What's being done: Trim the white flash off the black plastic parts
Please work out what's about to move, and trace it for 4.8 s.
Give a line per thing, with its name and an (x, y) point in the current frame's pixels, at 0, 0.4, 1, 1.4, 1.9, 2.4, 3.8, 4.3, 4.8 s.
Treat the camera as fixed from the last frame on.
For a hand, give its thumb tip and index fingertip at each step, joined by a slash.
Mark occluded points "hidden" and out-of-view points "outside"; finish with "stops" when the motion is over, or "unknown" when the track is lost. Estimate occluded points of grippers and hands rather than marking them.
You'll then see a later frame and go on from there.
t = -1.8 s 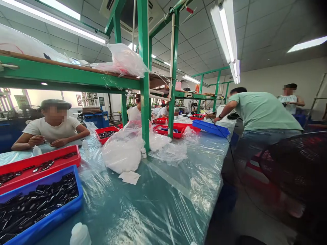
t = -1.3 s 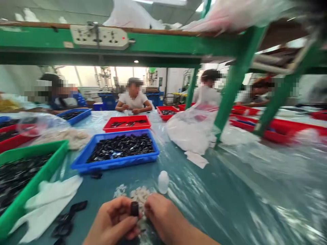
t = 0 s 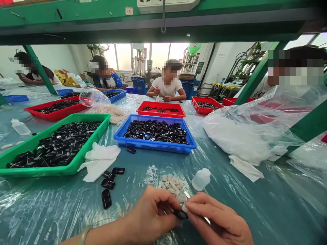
black plastic part: (181, 214) (174, 192) (181, 203) (182, 211) (180, 209) (181, 207) (150, 166) (155, 172) (176, 206)
left hand: (183, 222)/(182, 217) (179, 208)/(179, 194) (187, 217)/(187, 208) (185, 223)/(187, 222) (181, 219)/(185, 223) (184, 217)/(183, 214) (157, 169)/(156, 167) (163, 178)/(157, 173) (188, 219)/(178, 213)
right hand: (190, 213)/(183, 210) (194, 201)/(191, 195) (193, 201)/(186, 195) (190, 210)/(180, 201) (185, 210)/(175, 205) (198, 202)/(196, 185) (163, 189)/(158, 194) (153, 183)/(155, 177) (181, 200)/(178, 199)

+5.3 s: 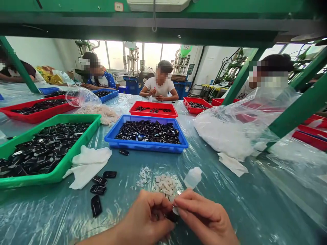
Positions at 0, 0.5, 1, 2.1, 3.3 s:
left hand: (174, 227)/(172, 221) (172, 223)/(174, 218) (170, 221)/(172, 217) (175, 222)/(174, 220) (171, 210)/(171, 214)
right hand: (180, 210)/(170, 206) (180, 215)/(171, 201) (180, 215)/(171, 197) (179, 214)/(174, 198) (175, 223)/(172, 197)

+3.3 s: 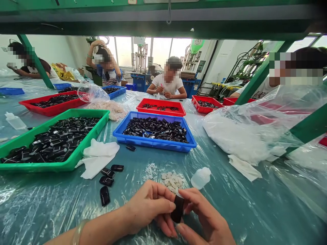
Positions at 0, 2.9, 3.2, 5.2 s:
black plastic part: (130, 147) (130, 151) (147, 170) (173, 202)
left hand: (178, 207)/(177, 211) (133, 153)/(135, 151) (146, 172)/(153, 169) (178, 190)/(173, 206)

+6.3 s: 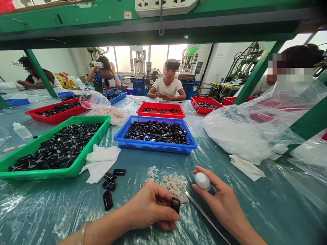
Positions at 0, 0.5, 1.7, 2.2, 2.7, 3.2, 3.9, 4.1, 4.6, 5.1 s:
black plastic part: (175, 206) (180, 217) (180, 223) (181, 225) (181, 225) (183, 228) (182, 226) (183, 228) (183, 225) (184, 227)
small translucent squeeze bottle: (202, 181) (196, 202) (197, 210) (198, 211) stops
left hand: (185, 219)/(179, 216) (186, 234)/(177, 231) (187, 238)/(174, 239) (189, 241)/(172, 240) (188, 240)/(176, 242) (190, 244)/(169, 239) (190, 244)/(172, 241) outside/(170, 242) (191, 243)/(174, 242) (191, 244)/(171, 242)
right hand: (196, 183)/(194, 169) (208, 194)/(188, 184) (206, 206)/(186, 195) (207, 209)/(186, 197) (207, 210)/(186, 198) (204, 204)/(186, 196) stops

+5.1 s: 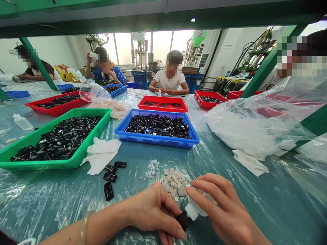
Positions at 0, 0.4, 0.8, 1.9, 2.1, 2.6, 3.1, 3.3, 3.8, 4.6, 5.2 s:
black plastic part: (184, 220) (184, 218) (184, 217) (170, 177) (181, 205) (182, 209) (182, 209) (182, 210) (182, 209) (177, 193) (154, 156)
small translucent squeeze bottle: (199, 206) (200, 205) (200, 205) (208, 180) (203, 188) (197, 196) (198, 200) (199, 201) (200, 200) (209, 180) (212, 169)
left hand: (191, 236)/(171, 233) (192, 234)/(173, 234) (190, 232)/(178, 233) (178, 189)/(175, 191) (186, 222)/(182, 221) (186, 226)/(180, 225) (186, 226)/(178, 225) (185, 226)/(179, 224) (188, 226)/(181, 226) (184, 208)/(182, 206) (162, 163)/(162, 161)
right hand: (205, 199)/(187, 192) (206, 196)/(188, 190) (207, 194)/(189, 190) (200, 180)/(200, 165) (209, 185)/(198, 174) (212, 190)/(192, 183) (211, 194)/(192, 189) (211, 194)/(193, 188) (212, 193)/(193, 187) (210, 179)/(202, 168) (201, 168)/(206, 160)

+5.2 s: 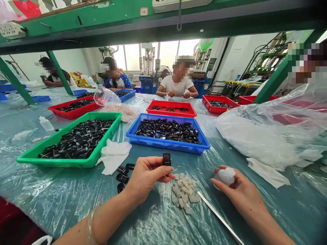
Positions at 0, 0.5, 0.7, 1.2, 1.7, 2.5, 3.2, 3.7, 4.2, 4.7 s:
black plastic part: (167, 160) (179, 179) (181, 182) (190, 198) (193, 212) (190, 211) (190, 209) (167, 161) (163, 159) (183, 189)
small white plastic insert: hidden hidden hidden hidden (202, 207) (198, 208) (194, 205) hidden hidden hidden
left hand: (175, 167)/(174, 165) (189, 188)/(189, 185) (193, 194)/(193, 188) (197, 211)/(197, 210) (198, 220)/(204, 224) (197, 220)/(193, 232) (196, 219)/(188, 227) (173, 165)/(173, 168) (170, 163)/(170, 167) (189, 197)/(190, 200)
right hand: (213, 175)/(218, 167) (206, 194)/(198, 196) (202, 197)/(195, 200) (206, 194)/(203, 200) (208, 213)/(204, 209) (209, 219)/(195, 210) (200, 213)/(191, 211) (185, 213)/(174, 203) (169, 175)/(166, 180) (192, 189)/(193, 195)

